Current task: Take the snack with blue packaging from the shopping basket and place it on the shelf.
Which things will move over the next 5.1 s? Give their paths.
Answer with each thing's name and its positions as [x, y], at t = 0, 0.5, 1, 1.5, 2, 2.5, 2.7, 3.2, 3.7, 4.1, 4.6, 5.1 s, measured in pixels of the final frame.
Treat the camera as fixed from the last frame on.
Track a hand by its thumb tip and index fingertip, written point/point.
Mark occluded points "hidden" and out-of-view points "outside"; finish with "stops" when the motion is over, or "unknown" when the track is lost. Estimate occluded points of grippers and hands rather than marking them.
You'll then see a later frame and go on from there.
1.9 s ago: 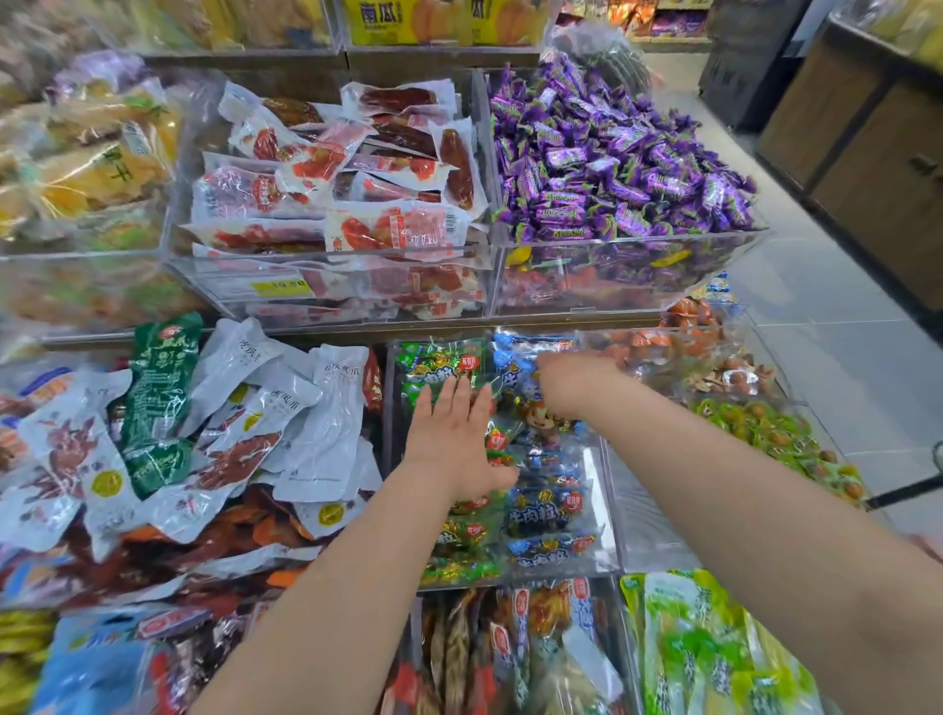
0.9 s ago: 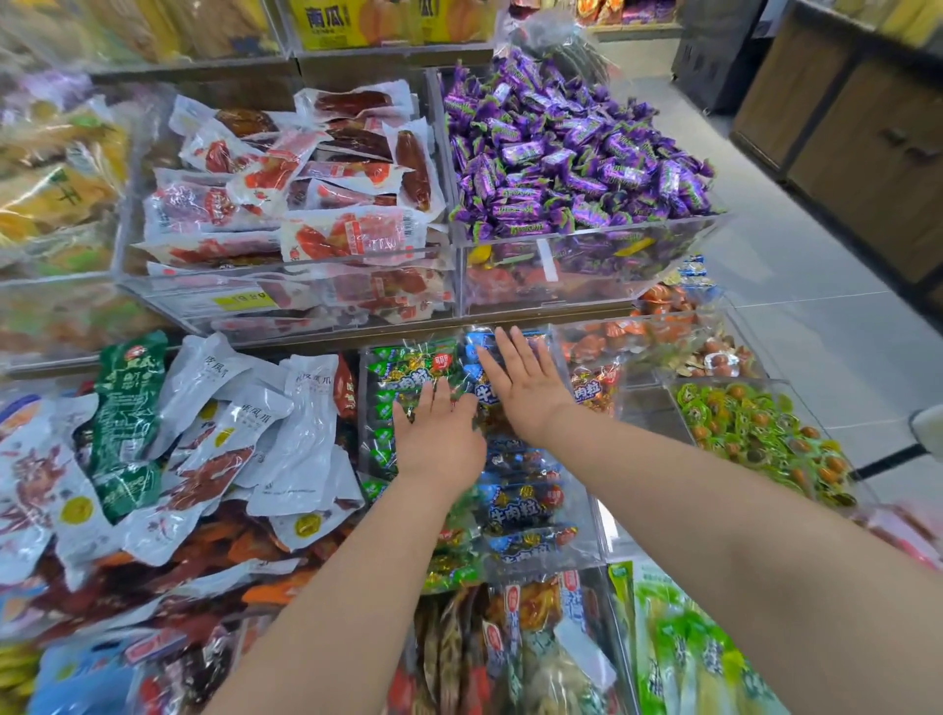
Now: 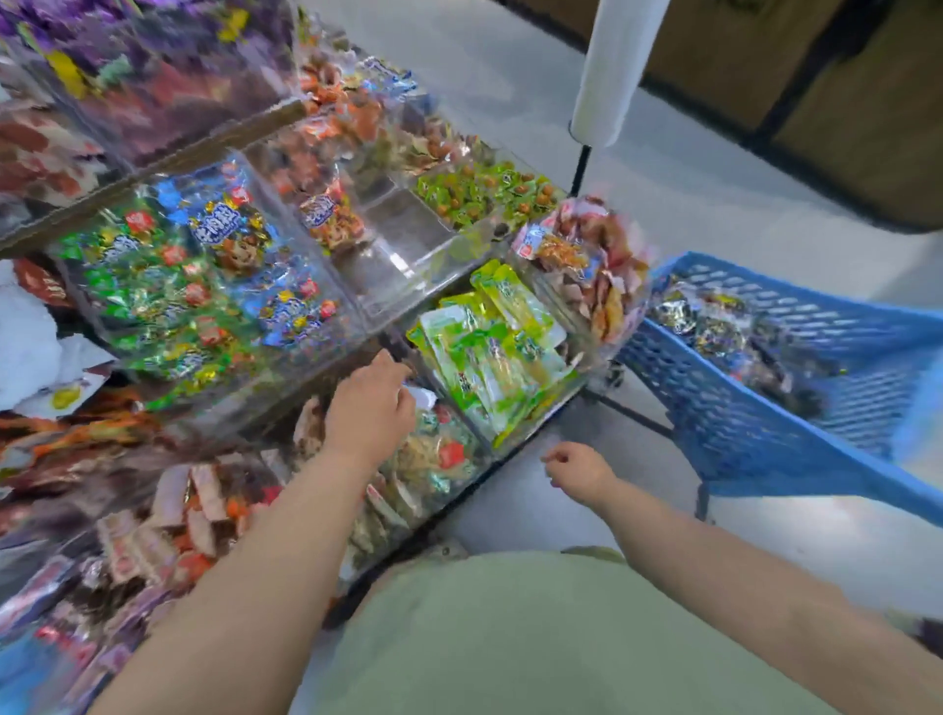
blue beef snack packet: hidden hidden [714, 345] [714, 345] [714, 345] [705, 341] [717, 332] [751, 305] [721, 308] [714, 285] [728, 290] hidden
blue beef snack packet: hidden hidden [759, 334] [759, 334] [759, 334] [759, 334] [759, 334] [759, 334] [755, 334] [732, 325] [730, 315] [734, 347]
left hand: [403, 394]/[402, 383] [573, 517]/[583, 526] [669, 465]/[659, 475] [695, 334]/[697, 344] [677, 294]/[668, 302] [678, 312]/[668, 322] [691, 302]/[684, 327] [739, 294]/[734, 298] [718, 315]/[721, 306] [717, 283]/[710, 286] [757, 270]/[712, 299] [750, 323]/[691, 321]
right hand: [551, 468]/[545, 473] [793, 670]/[800, 665] [846, 618]/[846, 623] [838, 444]/[838, 437] [781, 371]/[792, 362] [718, 337]/[727, 352] [726, 332]/[726, 339] [784, 324]/[771, 299] [747, 321]/[777, 335] [733, 318]/[762, 321] [747, 308]/[742, 312] [812, 341]/[821, 351]

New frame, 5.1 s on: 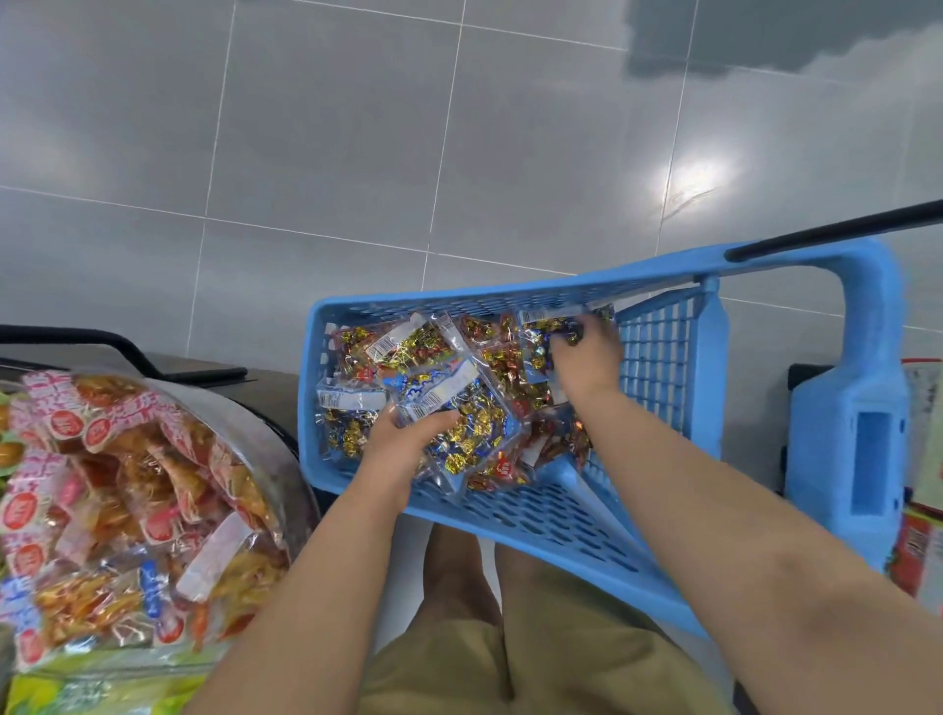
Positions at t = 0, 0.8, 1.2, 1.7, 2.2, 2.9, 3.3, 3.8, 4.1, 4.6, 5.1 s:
blue beef snack packet: [463, 419] [393, 467] [196, 642] outside outside outside hidden hidden hidden hidden hidden
blue beef snack packet: [557, 339] [519, 358] [246, 619] outside outside outside hidden outside hidden hidden hidden
left hand: [452, 406]/[397, 400] [382, 454]/[335, 450] [199, 608]/[186, 587] outside outside outside outside outside outside outside outside
right hand: [549, 329]/[570, 316] [508, 370]/[532, 325] [335, 559]/[242, 516] outside outside outside outside outside outside outside outside

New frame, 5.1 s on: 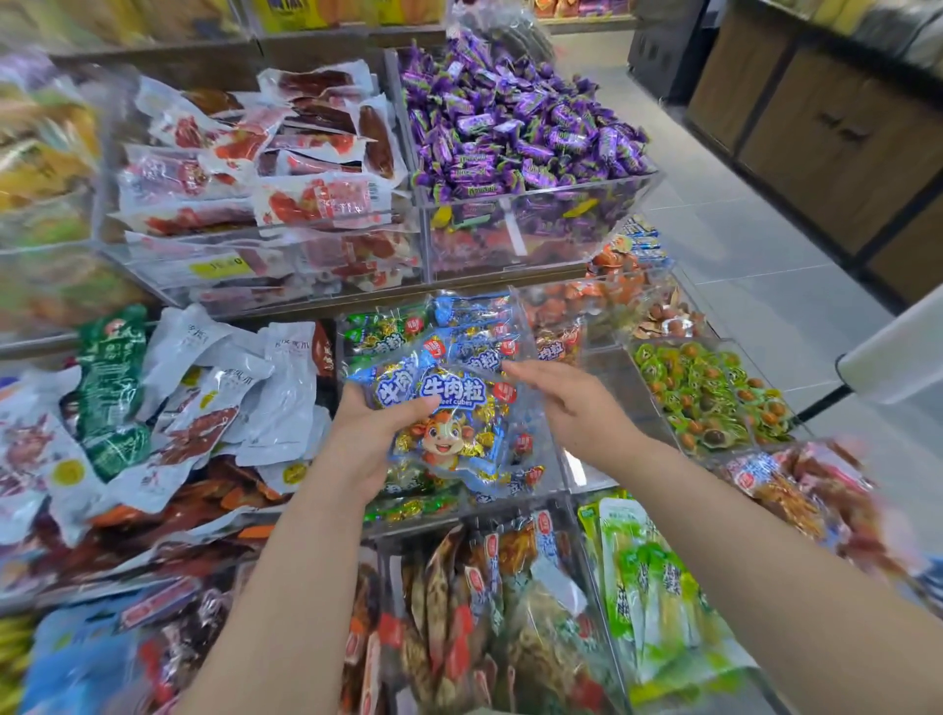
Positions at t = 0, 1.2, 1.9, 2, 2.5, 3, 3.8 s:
blue beef snack packet: [398, 386] [378, 382] [436, 366] [461, 361] [526, 358] [479, 394] [476, 382]
blue beef snack packet: [461, 423] [475, 347] [473, 343] [473, 342] [471, 338] [471, 338] hidden
left hand: [440, 404]/[400, 379] [383, 366]/[358, 358] [432, 340]/[413, 340] [463, 335]/[439, 341] [457, 406]/[459, 400] [428, 400]/[428, 384] [436, 419]/[425, 387]
right hand: [541, 396]/[497, 367] [470, 411]/[455, 351] [491, 318]/[479, 316] [486, 323]/[486, 331] [532, 358]/[541, 342] [506, 411]/[506, 330] [470, 413]/[456, 341]

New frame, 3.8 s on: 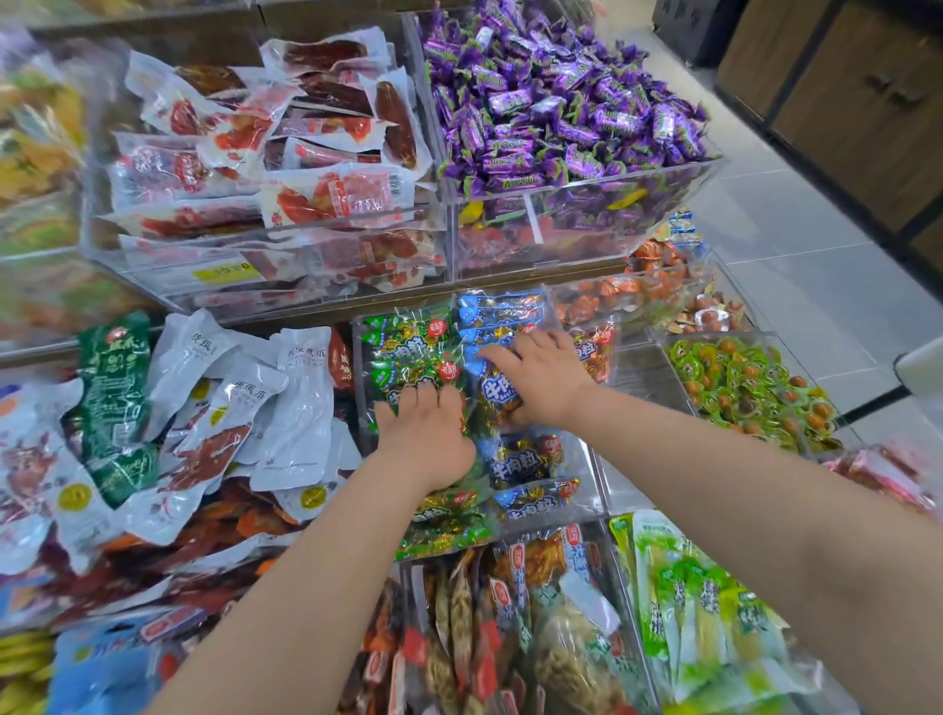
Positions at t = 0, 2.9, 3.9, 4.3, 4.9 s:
left hand: [462, 434]/[450, 396] outside outside outside outside
right hand: [498, 425]/[482, 345] outside outside outside outside

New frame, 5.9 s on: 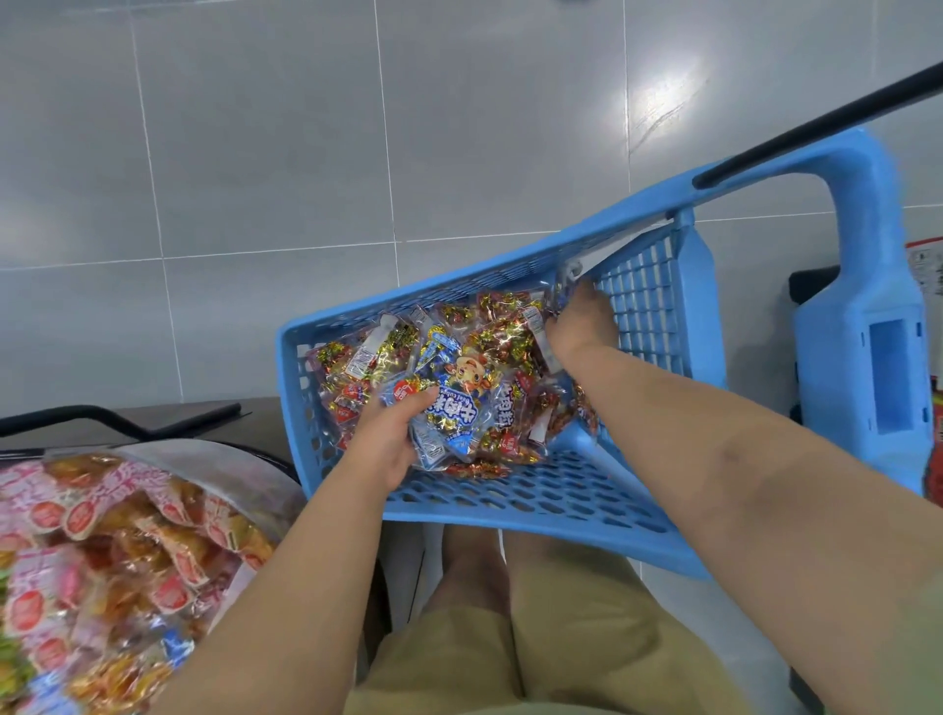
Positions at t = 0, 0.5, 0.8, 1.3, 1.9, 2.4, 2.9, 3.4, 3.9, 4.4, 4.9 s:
blue beef snack packet: [432, 433] [418, 450] [395, 489] [349, 699] outside hidden hidden hidden hidden hidden outside
blue beef snack packet: [446, 388] [429, 405] [405, 440] outside outside outside outside outside outside outside outside
blue beef snack packet: [567, 295] [585, 352] [556, 440] [405, 673] outside outside outside outside outside outside hidden
left hand: [438, 397]/[386, 384] [428, 404]/[393, 379] [406, 449]/[370, 417] [323, 698]/[311, 648] outside outside outside outside outside outside outside
right hand: [553, 317]/[581, 289] [580, 363]/[590, 333] [559, 418]/[595, 393] [401, 651]/[407, 518] outside outside outside outside outside outside outside

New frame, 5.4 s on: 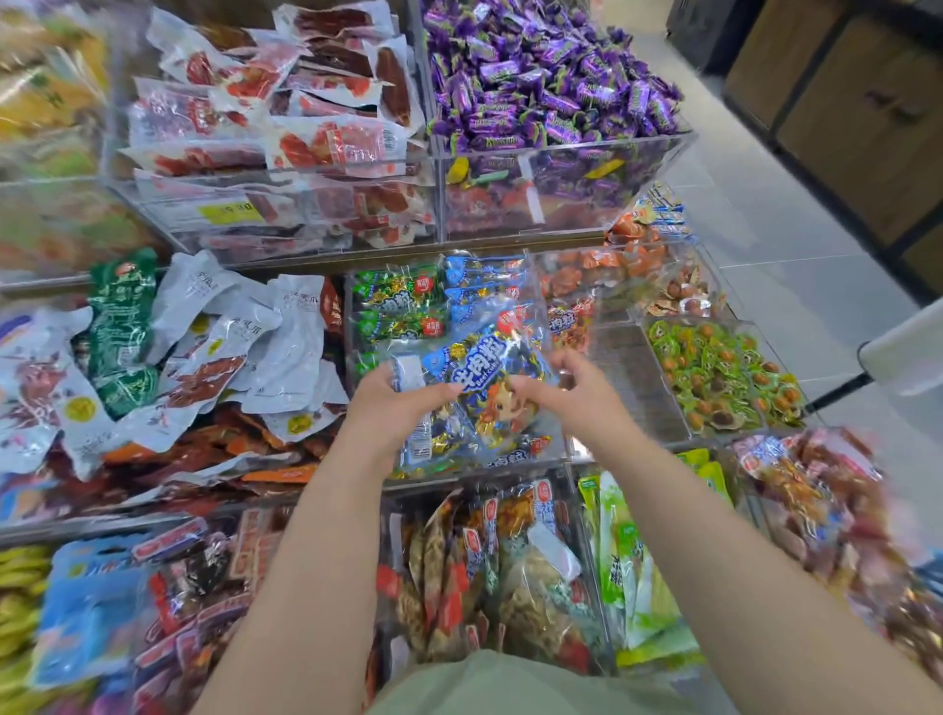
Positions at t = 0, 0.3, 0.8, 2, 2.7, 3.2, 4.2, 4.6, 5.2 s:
blue beef snack packet: [423, 405] [430, 386] [397, 363] [405, 350] [465, 350] [533, 372] [585, 286] [558, 241] [473, 284]
blue beef snack packet: [491, 376] [530, 374] [507, 423] [504, 423] [507, 434] stops
left hand: [462, 378]/[421, 367] [443, 352]/[414, 346] [407, 334]/[384, 332] [421, 332]/[395, 328] [434, 324]/[448, 307] [493, 383]/[534, 323] [525, 403]/[495, 290] [527, 399]/[508, 309] [524, 401]/[506, 307]
right hand: [505, 382]/[531, 363] [532, 394]/[569, 317] [513, 448]/[516, 381] [482, 445]/[484, 358] [539, 356]/[523, 351] [569, 369]/[550, 366] [620, 275]/[609, 269] [552, 267]/[576, 226] [481, 302]/[469, 282]

